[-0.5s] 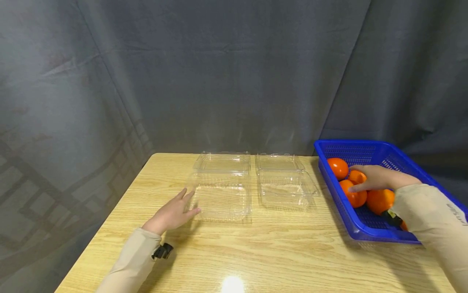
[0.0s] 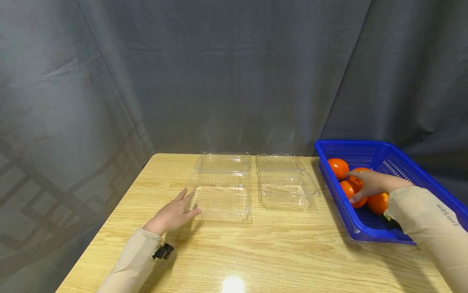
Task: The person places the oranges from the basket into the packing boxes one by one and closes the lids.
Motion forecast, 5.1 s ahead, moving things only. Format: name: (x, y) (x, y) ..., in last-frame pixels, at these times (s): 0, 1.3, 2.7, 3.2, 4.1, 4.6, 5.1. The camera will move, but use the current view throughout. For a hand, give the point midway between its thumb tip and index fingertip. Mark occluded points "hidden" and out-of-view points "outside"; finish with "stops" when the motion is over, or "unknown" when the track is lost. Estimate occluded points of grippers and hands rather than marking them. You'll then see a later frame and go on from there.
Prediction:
round orange fruit: (353, 194) (352, 192) (353, 187) (354, 184) (354, 179) (354, 176) (355, 175)
right hand: (354, 191) (352, 194) (353, 188) (355, 185) (355, 179) (356, 176) (357, 175)

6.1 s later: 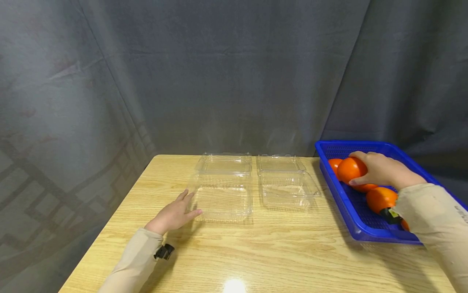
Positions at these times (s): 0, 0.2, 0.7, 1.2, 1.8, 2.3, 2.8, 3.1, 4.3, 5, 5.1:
round orange fruit: (352, 171) (352, 171) (350, 170) (347, 168) (343, 167) (339, 168) (337, 168) (333, 167) (325, 168) (320, 169) (319, 169)
right hand: (355, 172) (354, 172) (352, 171) (349, 170) (345, 168) (340, 169) (337, 170) (333, 170) (327, 171) (322, 173) (320, 173)

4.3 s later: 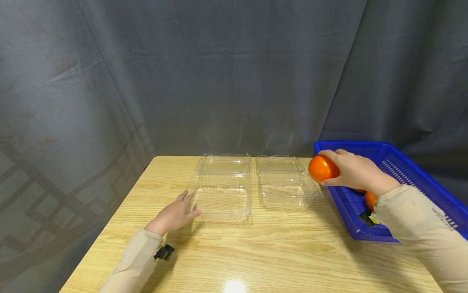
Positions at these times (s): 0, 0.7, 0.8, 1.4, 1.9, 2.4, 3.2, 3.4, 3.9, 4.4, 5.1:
round orange fruit: (323, 168) (319, 169) (318, 169) (313, 172) (308, 173) (304, 175) (295, 178) (294, 179) (289, 180) (285, 181) (279, 184)
right hand: (325, 171) (321, 173) (319, 173) (315, 174) (310, 177) (305, 177) (297, 180) (295, 181) (290, 182) (286, 184) (279, 187)

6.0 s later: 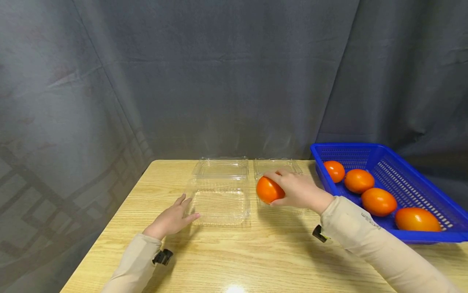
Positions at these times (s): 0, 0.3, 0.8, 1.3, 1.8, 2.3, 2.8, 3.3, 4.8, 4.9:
round orange fruit: (271, 189) (268, 190) (266, 191) (261, 193) (258, 194) (254, 195) (251, 194) (251, 192) (244, 192) (243, 192)
right hand: (269, 192) (267, 193) (265, 196) (261, 197) (258, 198) (253, 199) (251, 197) (250, 194) (242, 193) (241, 194)

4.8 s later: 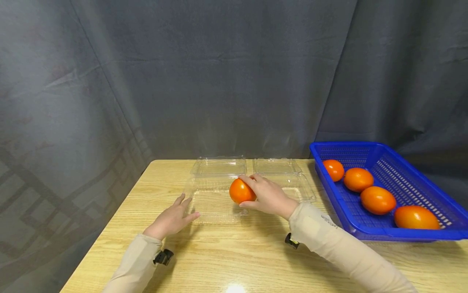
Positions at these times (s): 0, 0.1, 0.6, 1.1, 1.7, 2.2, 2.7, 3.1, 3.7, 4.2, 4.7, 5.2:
round orange fruit: (243, 191) (242, 191) (239, 191) (237, 193) (234, 196) (233, 198) (232, 200) (231, 201) (231, 202) (231, 203) (231, 203) (226, 202)
right hand: (240, 193) (240, 193) (237, 193) (234, 196) (232, 199) stops

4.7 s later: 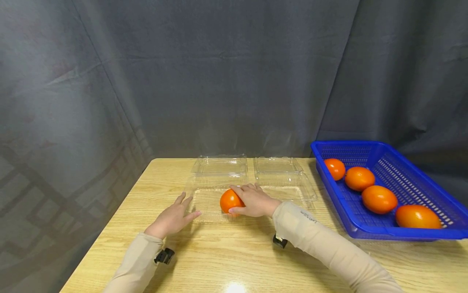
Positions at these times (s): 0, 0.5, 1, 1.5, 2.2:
round orange fruit: (233, 202) (228, 201) (222, 200) stops

